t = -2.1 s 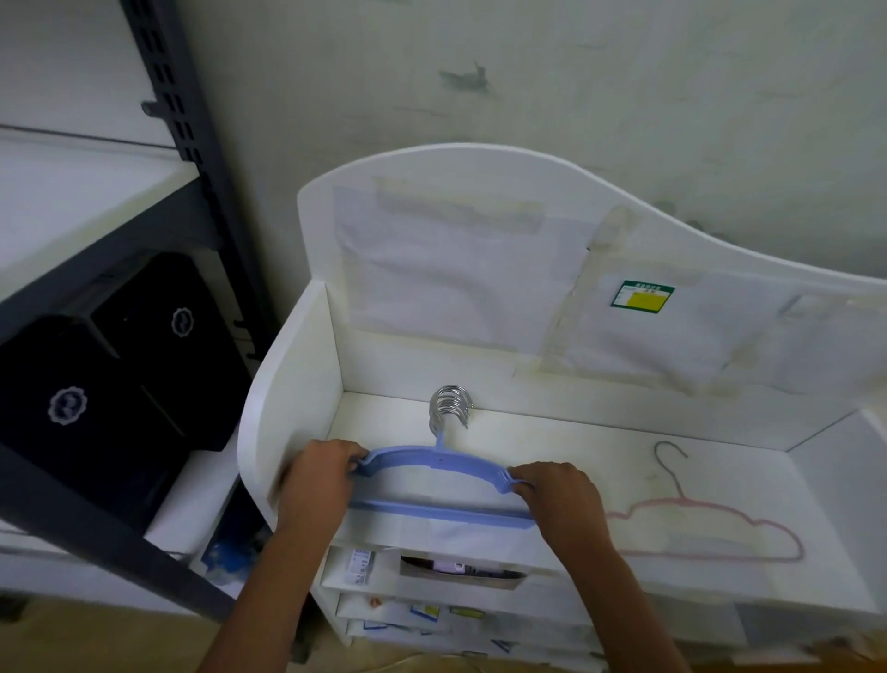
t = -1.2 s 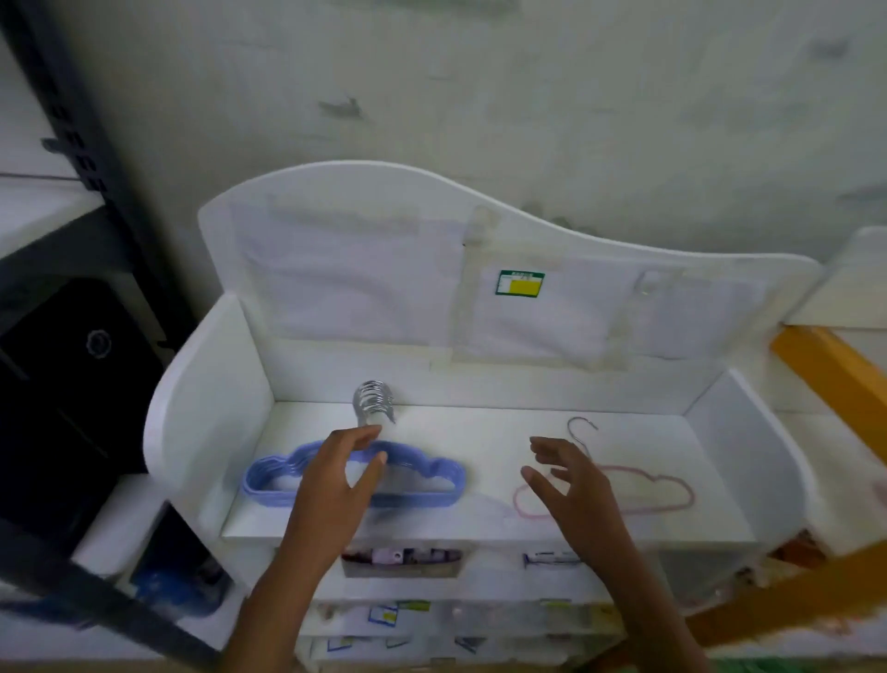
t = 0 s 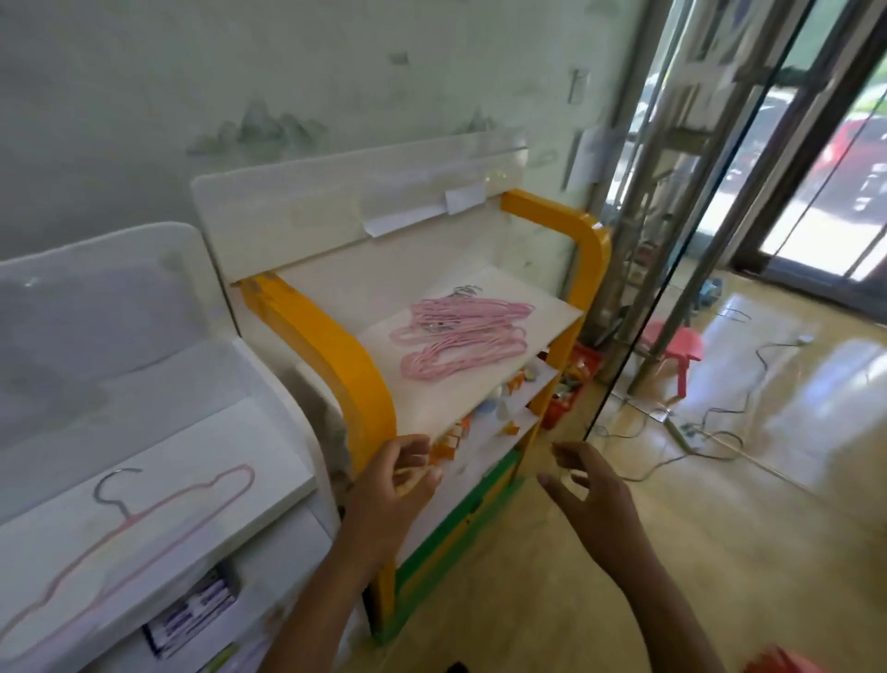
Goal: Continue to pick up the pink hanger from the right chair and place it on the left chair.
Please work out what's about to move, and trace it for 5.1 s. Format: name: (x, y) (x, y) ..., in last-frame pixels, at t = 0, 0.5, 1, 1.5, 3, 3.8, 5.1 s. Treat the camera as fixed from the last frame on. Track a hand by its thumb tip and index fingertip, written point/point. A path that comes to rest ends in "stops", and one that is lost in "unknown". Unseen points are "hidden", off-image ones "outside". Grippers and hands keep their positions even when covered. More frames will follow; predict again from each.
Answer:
pink hanger: hidden hidden hidden (480, 289) (481, 294) (452, 287) (501, 295)
pink hanger: hidden hidden hidden hidden hidden (473, 319) (522, 316)
left hand: (442, 463)/(429, 438) (475, 356)/(476, 339) (461, 321)/(461, 307) (439, 296)/(438, 284) (427, 295)/(430, 295) (396, 296)/(401, 294) (463, 326)/(461, 322)
right hand: (540, 481)/(549, 449) (558, 373)/(565, 352) (533, 327)/(536, 314) (513, 288)/(512, 275) (534, 273)/(529, 278) (530, 303)/(530, 301) (576, 282)/(564, 286)

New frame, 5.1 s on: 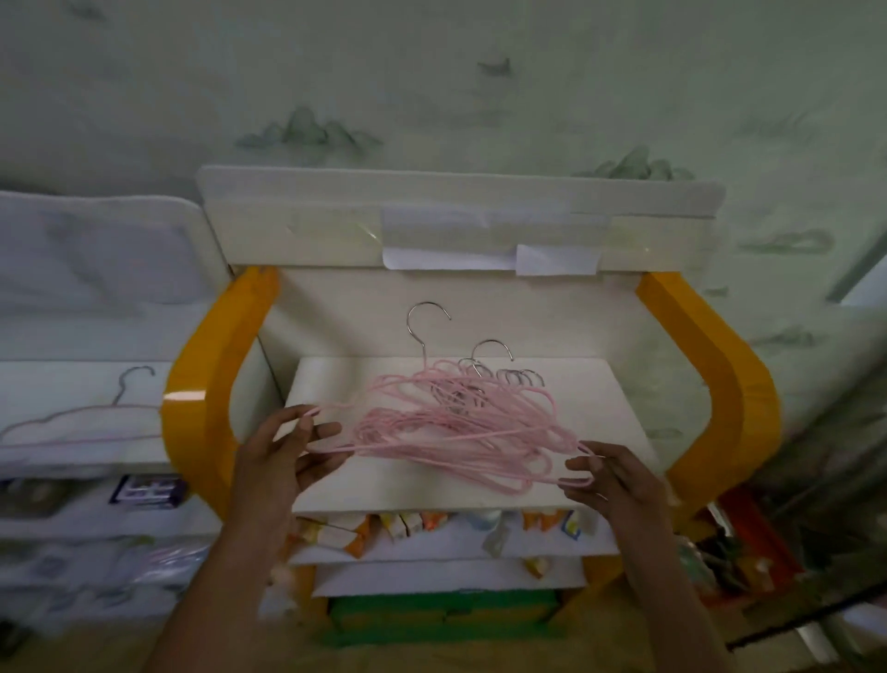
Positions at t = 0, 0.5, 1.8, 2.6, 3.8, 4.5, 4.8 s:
pink hanger: (423, 407) (183, 455) outside (2, 371) (77, 420) (96, 426) (101, 426)
pink hanger: (474, 450) (257, 485) (28, 434) (90, 426) (90, 426) (95, 428) (101, 428)
left hand: (309, 418)/(319, 411) outside outside outside outside (7, 422)/(15, 419) (4, 427)/(27, 418)
right hand: (590, 455)/(582, 448) (367, 455)/(378, 446) (126, 406)/(114, 403) (171, 406)/(161, 402) (151, 397)/(156, 388) (157, 412)/(153, 411) (157, 415)/(154, 413)

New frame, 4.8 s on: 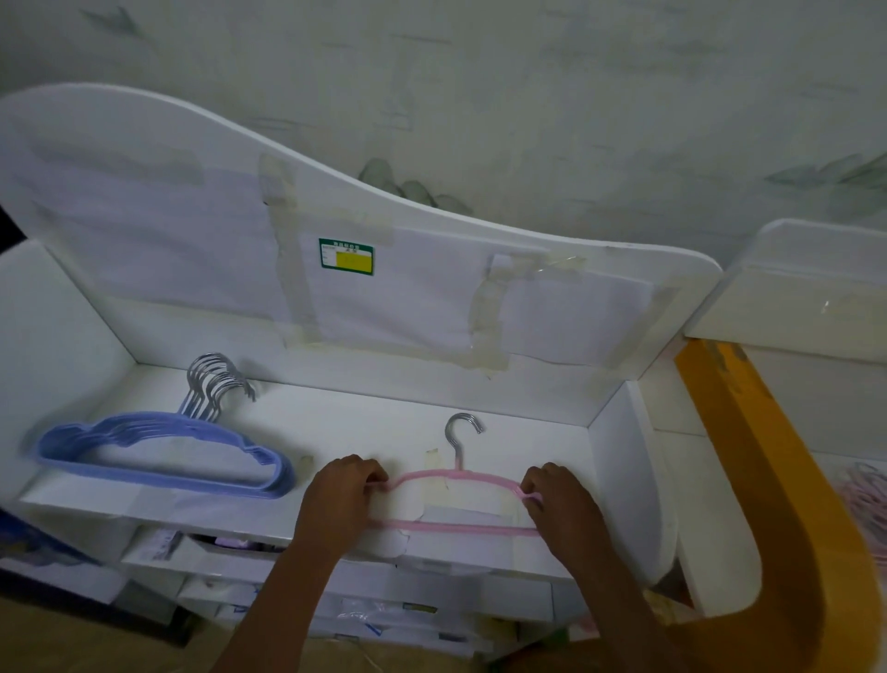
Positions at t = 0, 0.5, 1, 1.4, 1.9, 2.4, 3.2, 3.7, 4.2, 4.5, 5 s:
left hand: (361, 494)/(384, 484) (359, 489)/(378, 481) (394, 500)/(397, 477) (515, 666)/(504, 610) outside outside outside outside (881, 476)/(871, 475) outside (850, 479)/(855, 485)
right hand: (528, 500)/(527, 498) (524, 512)/(523, 507) (554, 516)/(560, 490) (684, 666)/(691, 621) outside outside outside outside outside outside outside

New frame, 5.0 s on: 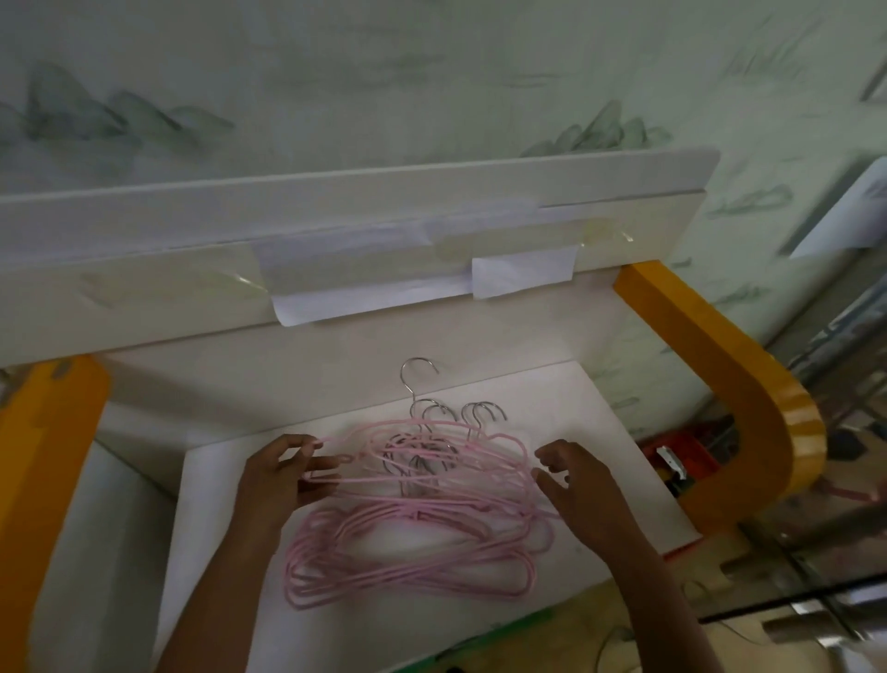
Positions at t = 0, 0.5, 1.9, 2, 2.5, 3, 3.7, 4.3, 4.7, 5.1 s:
pink hanger: (419, 452) (410, 445) (414, 592) (396, 632) outside hidden outside outside outside outside
pink hanger: hidden (463, 482) (514, 657) outside outside outside outside outside outside outside
left hand: (313, 446)/(322, 449) (296, 457)/(308, 455) outside outside outside unknown
right hand: (536, 473)/(538, 459) (562, 490)/(561, 491) (656, 587)/(625, 569) (651, 614)/(616, 595) outside outside outside outside outside outside

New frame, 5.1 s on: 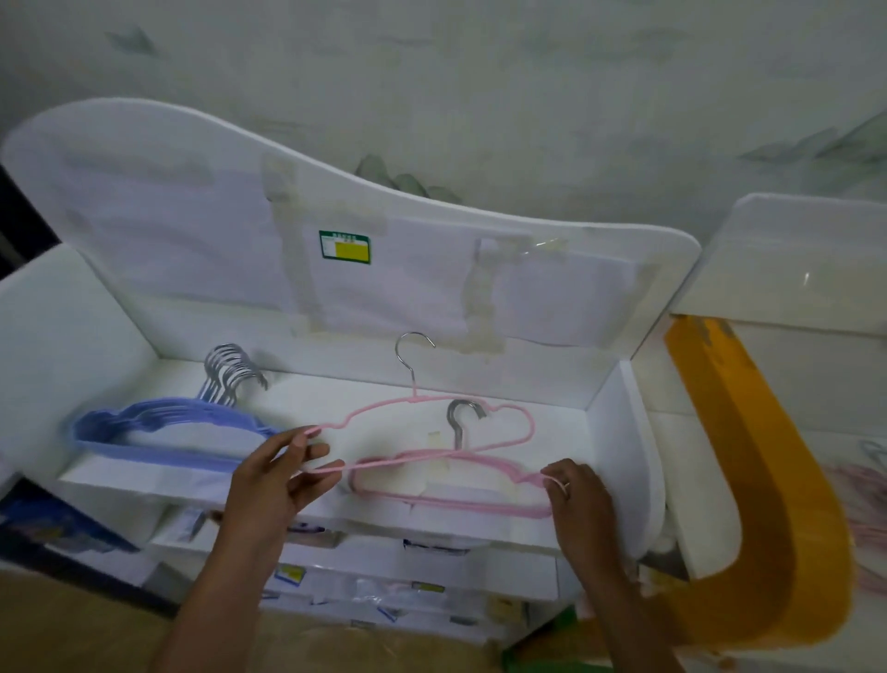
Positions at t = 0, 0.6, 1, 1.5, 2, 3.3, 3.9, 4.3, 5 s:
pink hanger: (419, 430) (439, 452) (455, 472) (456, 479) (456, 477) (457, 477) (451, 475) (449, 476) (452, 486)
left hand: (302, 439)/(319, 436) (334, 439)/(347, 437) (362, 456)/(370, 457) (362, 482)/(377, 464) (377, 454)/(389, 447) (371, 460)/(381, 452) (356, 453)/(363, 456) (364, 450)/(362, 450) (487, 616)/(489, 583)
right hand: (552, 482)/(544, 478) (566, 460)/(561, 455) (564, 469)/(560, 463) (540, 489)/(534, 471) (536, 502)/(532, 492) (542, 491)/(538, 486) (552, 500)/(545, 499) (540, 486)/(541, 484) (689, 650)/(694, 599)

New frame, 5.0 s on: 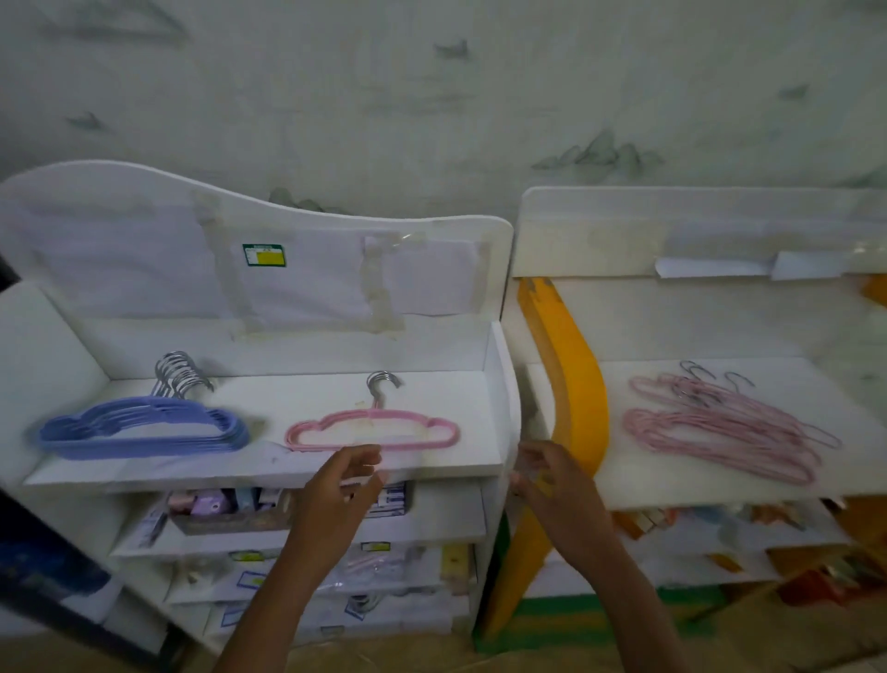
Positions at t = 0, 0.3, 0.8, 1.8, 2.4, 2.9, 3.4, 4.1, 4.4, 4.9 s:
pink hanger: hidden hidden hidden hidden (730, 395) (736, 402) (748, 405) (716, 379) (693, 374) (695, 360)
left hand: (380, 474)/(380, 453) (499, 560)/(494, 526) (729, 568)/(721, 534) (719, 389)/(722, 375) (685, 377)/(673, 366) (679, 374)/(680, 371) (699, 386)/(707, 386) (645, 373)/(651, 370) (625, 378)/(631, 372) (623, 367)/(631, 363)
right hand: (514, 470)/(519, 442) (663, 579)/(666, 542) outside (861, 434)/(860, 425) (828, 393)/(824, 385) (835, 390)/(829, 382) (869, 387)/(862, 379) (828, 416)/(823, 410) (797, 431)/(803, 428) (817, 413)/(808, 410)

